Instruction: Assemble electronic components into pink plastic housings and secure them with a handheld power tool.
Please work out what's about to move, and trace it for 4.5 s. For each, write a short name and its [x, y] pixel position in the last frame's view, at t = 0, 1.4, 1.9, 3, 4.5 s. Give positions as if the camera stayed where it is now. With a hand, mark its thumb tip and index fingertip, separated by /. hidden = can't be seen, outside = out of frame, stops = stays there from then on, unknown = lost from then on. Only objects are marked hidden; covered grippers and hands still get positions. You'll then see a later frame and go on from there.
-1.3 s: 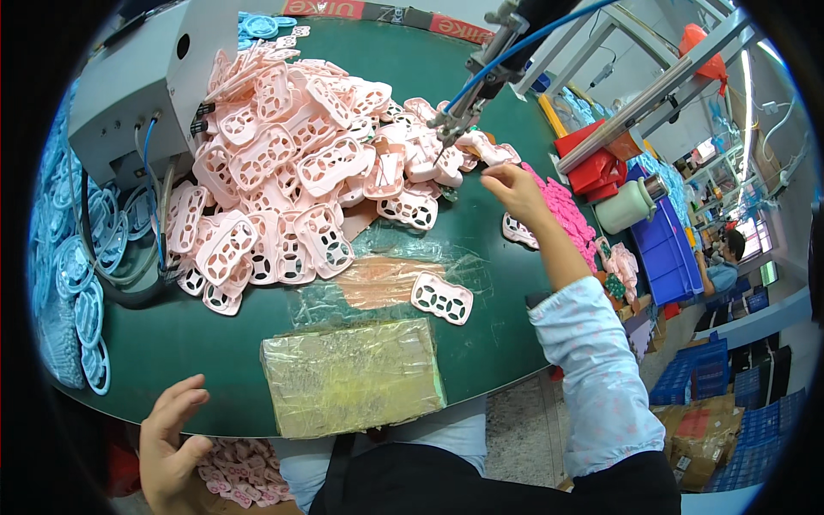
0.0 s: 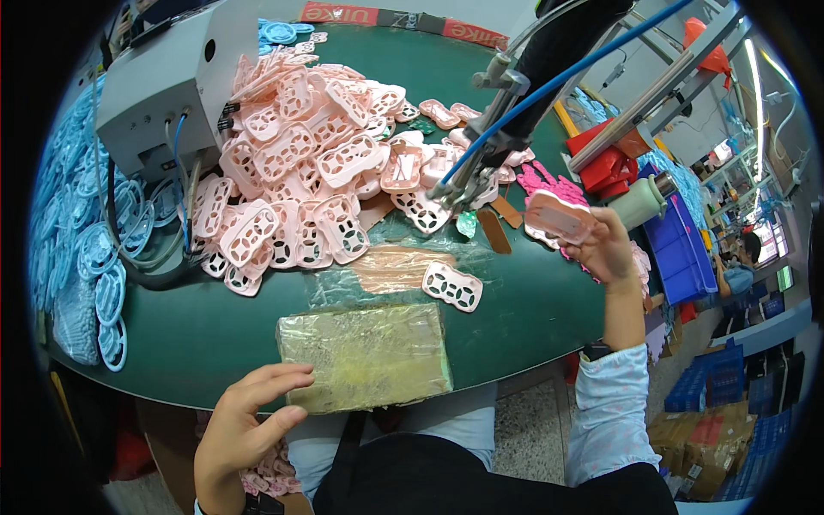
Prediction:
pink plastic back housing: [558, 219] [369, 378] [358, 357] [363, 357] [352, 373]
green circuit board: [561, 220] [422, 367] [336, 317] [368, 406] [357, 378]
left hand: [304, 416]/[307, 382] [358, 381]/[339, 334] [341, 336]/[342, 325] [344, 399]/[363, 389] [348, 406]/[339, 357]
right hand: [596, 207]/[563, 208] [436, 344]/[421, 333] [380, 392]/[392, 318] [386, 360]/[386, 347] [394, 380]/[375, 362]

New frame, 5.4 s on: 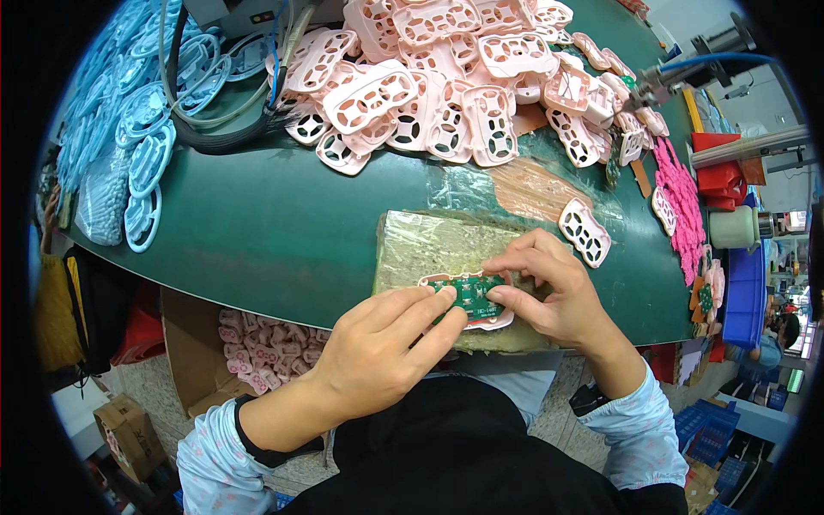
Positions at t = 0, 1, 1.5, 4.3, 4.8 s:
pink plastic back housing: [466, 303] [469, 302] [472, 301] [485, 300] [486, 300]
green circuit board: [466, 297] [472, 298] [474, 297] [483, 295] [484, 295]
black power screwdriver with blue hose: [702, 64] [746, 140] [653, 320] hidden hidden
left hand: [435, 342]/[451, 314] [449, 349]/[479, 313] [452, 352]/[476, 312] [455, 329]/[443, 273] [454, 328]/[446, 272]

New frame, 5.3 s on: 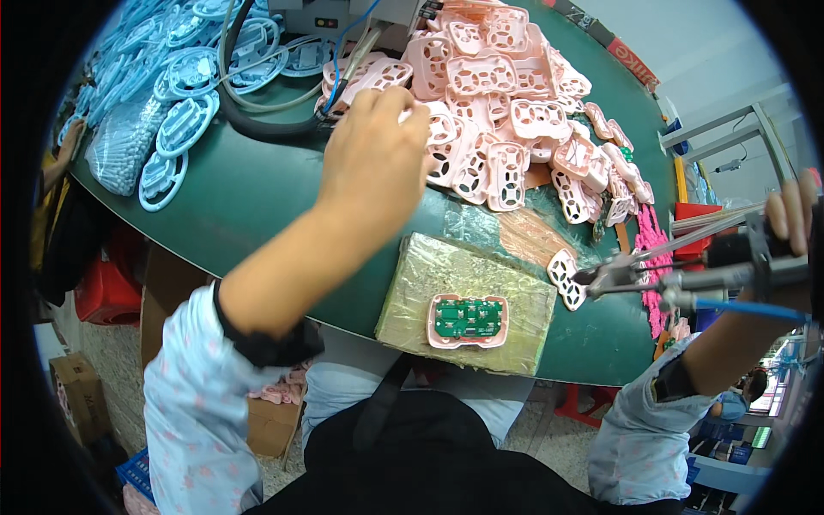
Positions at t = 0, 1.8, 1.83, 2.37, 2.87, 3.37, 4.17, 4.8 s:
black power screwdriver with blue hose: [734, 255] [759, 205] stops
pink perforated front cover: [433, 124] [471, 318] [471, 322] [468, 277] [474, 276] [478, 286] [514, 311] [486, 344]
magenta rubber button pad: hidden [527, 346] [524, 345] [498, 273] [470, 285] [469, 292] [512, 317] [486, 342]
left hand: [426, 161]/[425, 113] [461, 294]/[487, 286] [461, 293]/[486, 288] [474, 313]/[469, 221] [475, 291]/[478, 240] [471, 286]/[475, 246] [490, 297]/[498, 295] [502, 314]/[506, 316]

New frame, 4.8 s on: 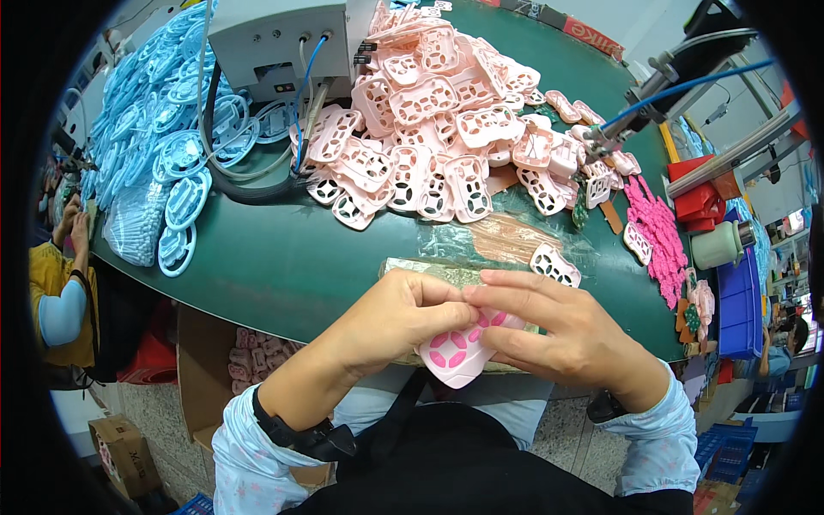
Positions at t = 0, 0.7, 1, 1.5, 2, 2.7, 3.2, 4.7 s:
pink plastic back housing: [455, 335] [450, 329] [445, 325] [441, 325] [432, 327] [454, 325] [452, 345] [478, 321]
pink perforated front cover: [466, 345] [519, 279] [512, 283] [508, 284] [472, 312] [454, 314] [452, 334] [479, 310]
magenta rubber button pad: [463, 342] [514, 277] [506, 280] [501, 282] [470, 313] hidden hidden hidden
left hand: [473, 314]/[482, 316] [429, 361]/[427, 299] [445, 348]/[438, 292] [421, 352]/[436, 279] [434, 370]/[420, 288] [435, 340]/[440, 297] [433, 363]/[448, 327] [451, 335]/[465, 302]
right hand: [501, 358]/[496, 340] [539, 294]/[506, 259] [534, 302]/[501, 259] [525, 303]/[501, 270] [480, 356]/[477, 302] [469, 342]/[468, 300] [467, 354]/[467, 328] [482, 330]/[486, 301]

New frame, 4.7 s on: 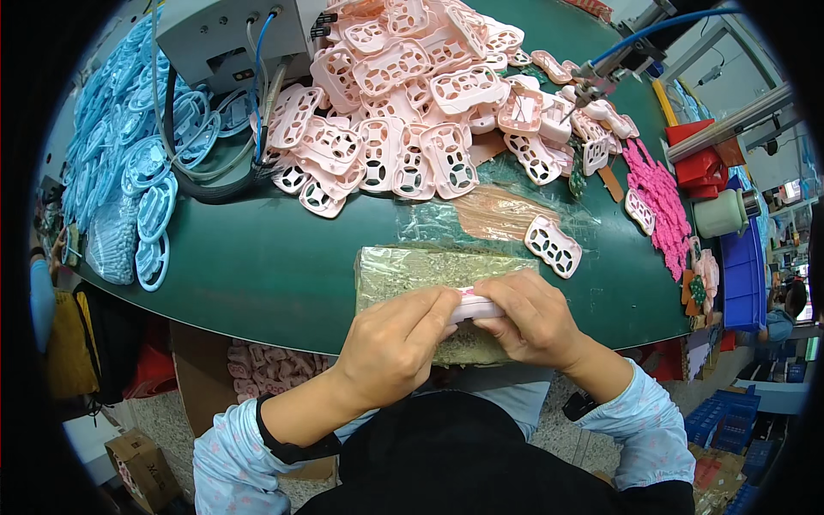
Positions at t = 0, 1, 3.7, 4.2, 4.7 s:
pink plastic back housing: [471, 310] [463, 311] [452, 303] [453, 302] [453, 316]
black power screwdriver with blue hose: [637, 51] [639, 294] hidden [345, 375] [506, 196]
pink perforated front cover: [471, 299] [466, 321] [452, 310] [453, 309] [456, 328]
left hand: [443, 328]/[455, 292] [455, 340]/[462, 288] [489, 358]/[496, 307] [497, 358]/[504, 305] [429, 356]/[456, 308]
right hand: [477, 320]/[479, 289] [797, 248]/[774, 222] unknown

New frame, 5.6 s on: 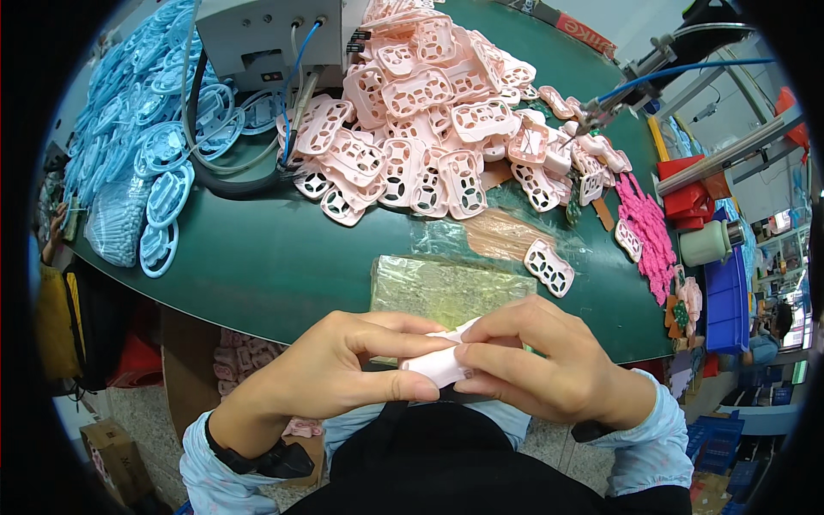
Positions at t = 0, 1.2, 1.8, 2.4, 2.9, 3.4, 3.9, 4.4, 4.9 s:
pink plastic back housing: hidden hidden [618, 256] [477, 335] [469, 335] [469, 335] [477, 336] [478, 341] [483, 323]
green circuit board: hidden hidden [665, 237] [579, 315] [476, 305] [465, 315] [473, 319] [471, 315] [489, 383]
left hand: [431, 408]/[453, 352] [318, 400]/[317, 357] [486, 311]/[474, 285] [465, 327]/[472, 297] [455, 308]/[451, 272] [444, 330]/[449, 302] [451, 337]/[455, 313] [463, 332]/[460, 304] [467, 371]/[487, 365]
right hand: [468, 390]/[468, 360] [561, 215]/[579, 212] [675, 269]/[684, 251] [601, 316]/[610, 297] [506, 292]/[517, 264] [491, 343]/[493, 332] [500, 351]/[495, 335] [491, 350]/[488, 334] [509, 352]/[510, 343]

